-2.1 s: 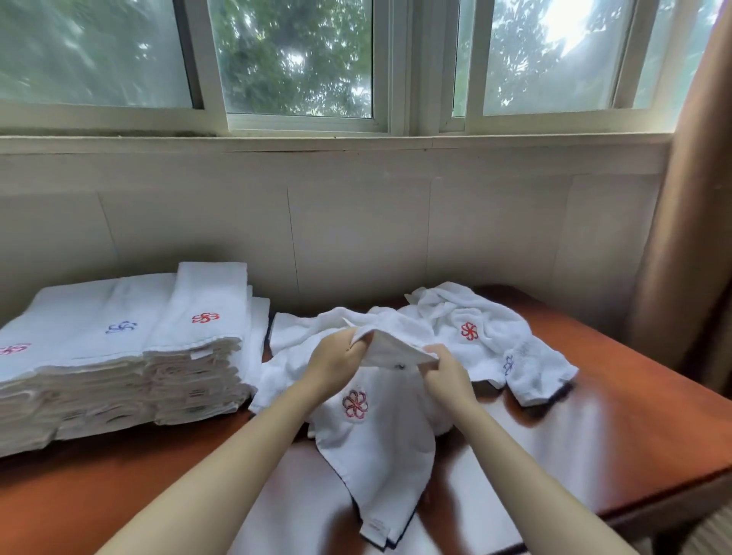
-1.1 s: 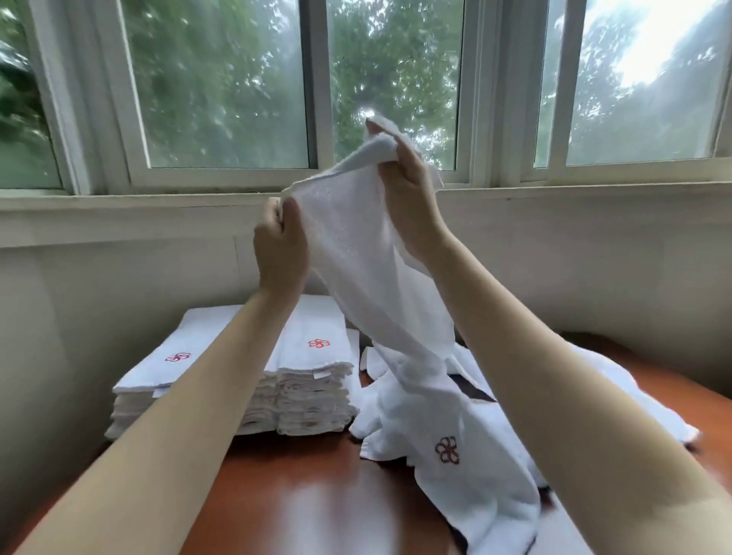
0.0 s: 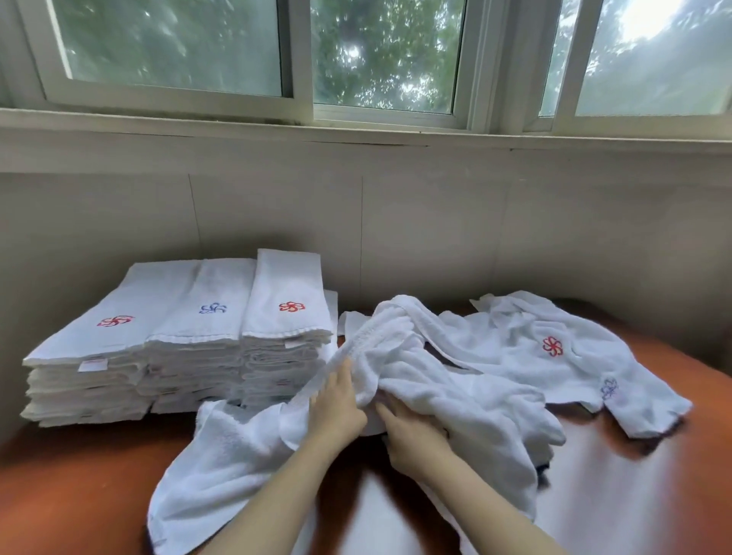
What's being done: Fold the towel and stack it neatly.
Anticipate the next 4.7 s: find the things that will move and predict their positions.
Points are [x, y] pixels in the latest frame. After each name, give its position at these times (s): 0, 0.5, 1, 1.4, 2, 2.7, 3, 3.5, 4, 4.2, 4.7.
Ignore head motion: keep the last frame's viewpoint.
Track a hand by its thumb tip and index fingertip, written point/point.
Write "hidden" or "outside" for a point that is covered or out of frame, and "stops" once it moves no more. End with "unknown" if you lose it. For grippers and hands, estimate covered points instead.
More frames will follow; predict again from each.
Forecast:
white towel with purple flower: [292, 429] [332, 398] [327, 416] [285, 441] [239, 336] [237, 358] [250, 460] [298, 523] [285, 537] [283, 543] [297, 525]
white towel with red flower: [480, 429] [532, 391] [547, 392] [551, 413] stops
left hand: [350, 411]/[343, 358] [275, 370]/[293, 349] [279, 395]/[285, 392] [256, 391]/[267, 380] [62, 245]/[67, 255] outside outside [201, 445]/[186, 422] [183, 477]/[171, 450] [178, 475]/[164, 447] [169, 440]/[169, 429]
right hand: [388, 431]/[367, 389] [454, 366]/[448, 343] [444, 376]/[447, 365] [368, 350]/[354, 340] [440, 128]/[439, 121] outside [604, 112]/[592, 104] [369, 436]/[376, 411] [371, 435]/[375, 418] [374, 437]/[380, 418] [402, 429]/[400, 422]

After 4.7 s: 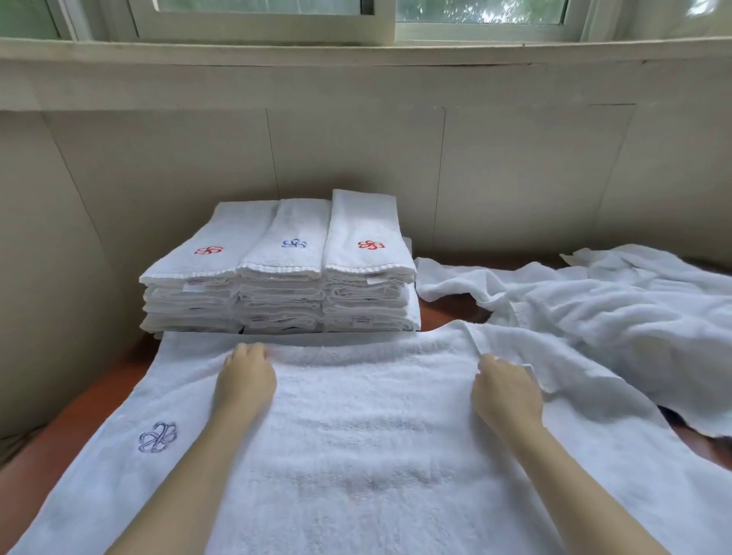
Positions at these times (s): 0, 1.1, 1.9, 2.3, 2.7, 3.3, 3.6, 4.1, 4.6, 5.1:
white towel with purple flower: [377, 452] [380, 421] [369, 494] [372, 483] [377, 489] [373, 511] [372, 499] [351, 449] [362, 455] [369, 462]
left hand: [260, 360]/[258, 352] [253, 327]/[246, 328] [221, 439]/[195, 401] [221, 439]/[197, 405] [168, 442]/[160, 423] [89, 467]/[107, 475] [146, 420]/[170, 388] [202, 372]/[204, 362] [207, 415]/[209, 398] [188, 413]/[192, 415]
right hand: [489, 377]/[485, 370] [535, 329]/[524, 307] [591, 461]/[574, 458] [578, 450]/[560, 436] [468, 433]/[457, 409] [365, 452]/[357, 464] [461, 389]/[441, 361] [479, 361]/[473, 347] [418, 412]/[421, 397] [441, 414]/[442, 415]

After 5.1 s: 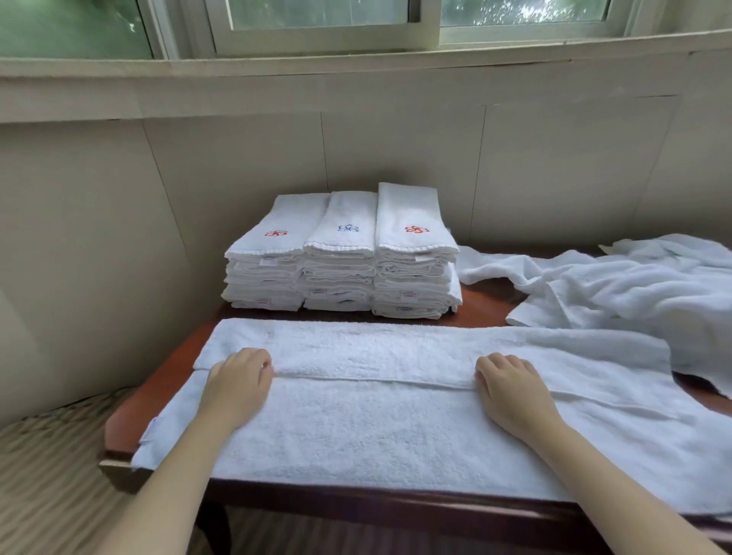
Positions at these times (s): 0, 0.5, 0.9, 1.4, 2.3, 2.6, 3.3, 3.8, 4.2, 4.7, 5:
white towel with purple flower: [417, 410] [434, 412] [456, 406] [416, 364] [421, 367] [417, 366] [423, 365] [424, 367] [420, 363] [428, 366] [446, 367]
left hand: [267, 361]/[269, 365] [325, 496]/[339, 450] [233, 382]/[246, 385] [223, 334]/[214, 355] [293, 337]/[301, 327] [363, 337]/[364, 344] [363, 325]/[349, 332] [315, 327]/[316, 332] [297, 324]/[281, 320] [211, 352]/[178, 368] [228, 338]/[213, 343]
right hand: [481, 373]/[481, 375] [432, 512]/[409, 450] [451, 451]/[447, 442] [443, 330]/[453, 329] [535, 361]/[527, 348] [649, 374]/[643, 360] [665, 367]/[671, 366] [503, 338]/[501, 337] [497, 341]/[487, 336] [370, 357]/[370, 335] [368, 364]/[368, 341]

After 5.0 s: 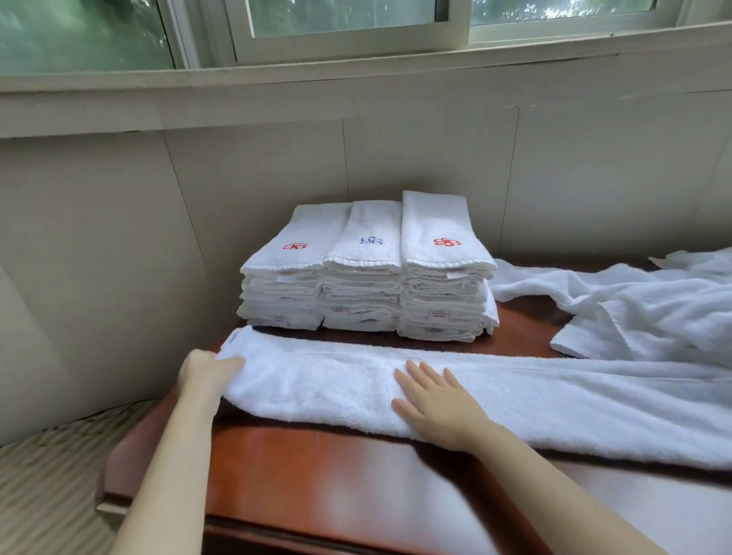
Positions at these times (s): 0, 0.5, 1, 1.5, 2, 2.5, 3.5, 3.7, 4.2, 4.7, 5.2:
white towel with purple flower: [486, 400] [518, 403] [556, 403] [458, 398] [481, 406] [452, 395] [424, 418] [402, 381] [318, 198] [320, 252] [321, 250]
left hand: [243, 361]/[228, 366] [428, 362]/[436, 359] [421, 365]/[413, 378] [407, 376]/[386, 373] [409, 373]/[387, 372] [384, 381]/[368, 351] [413, 365]/[404, 315] [384, 317]/[386, 267] [281, 136]/[272, 87] [297, 211]/[289, 218] [293, 219]/[294, 211]
right hand: [396, 395]/[395, 366] [470, 385]/[461, 384] [696, 384]/[707, 392] [604, 409]/[598, 409] [659, 421]/[647, 423] [585, 379]/[585, 354] [459, 336]/[446, 340] [460, 306]/[446, 282] [375, 143]/[362, 94] [343, 218]/[346, 217] [343, 218]/[336, 218]

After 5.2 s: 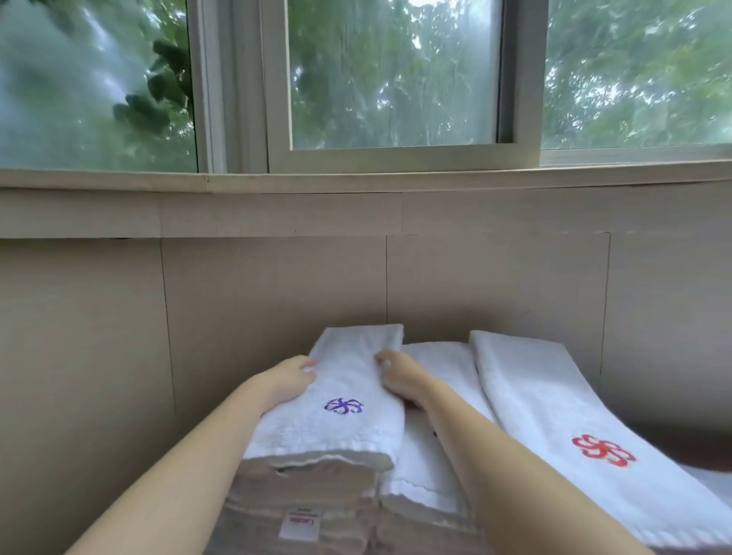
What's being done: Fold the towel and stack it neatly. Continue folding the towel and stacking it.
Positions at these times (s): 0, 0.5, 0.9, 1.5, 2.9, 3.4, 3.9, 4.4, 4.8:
white towel with purple flower: [340, 395] [341, 387] [335, 380] [330, 369] stops
left hand: [314, 368]/[316, 353] [276, 419]/[245, 422] [293, 502]/[265, 427] outside unknown
right hand: [389, 369]/[376, 365] [346, 426]/[365, 412] outside/[476, 542] unknown

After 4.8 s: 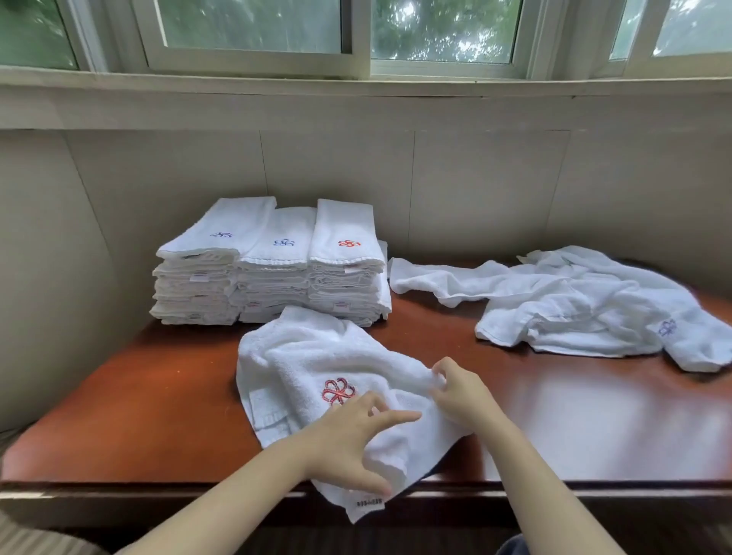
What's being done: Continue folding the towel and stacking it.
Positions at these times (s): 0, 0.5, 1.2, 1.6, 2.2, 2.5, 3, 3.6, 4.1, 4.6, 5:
white towel with red flower: [349, 400] [341, 394] [306, 397] [269, 313] [371, 225] [361, 289] [317, 179] [318, 439] [334, 422] [372, 405] [346, 391]
left hand: [395, 477]/[422, 411] [336, 306]/[313, 322] [308, 278]/[317, 292] [116, 134]/[128, 136] [123, 114]/[139, 132] [182, 180]/[193, 193] [128, 34]/[135, 72] [233, 405]/[232, 394] [231, 370]/[227, 358] [229, 351]/[231, 352] [212, 308]/[221, 305]
right hand: [440, 387]/[433, 371] [426, 450]/[402, 398] [364, 343]/[355, 329] [441, 274]/[432, 274] [595, 13]/[588, 5] [560, 179]/[546, 184] [551, 53]/[535, 64] [436, 381]/[441, 381] [480, 357]/[474, 359] [554, 347]/[541, 339] [416, 332]/[408, 320]

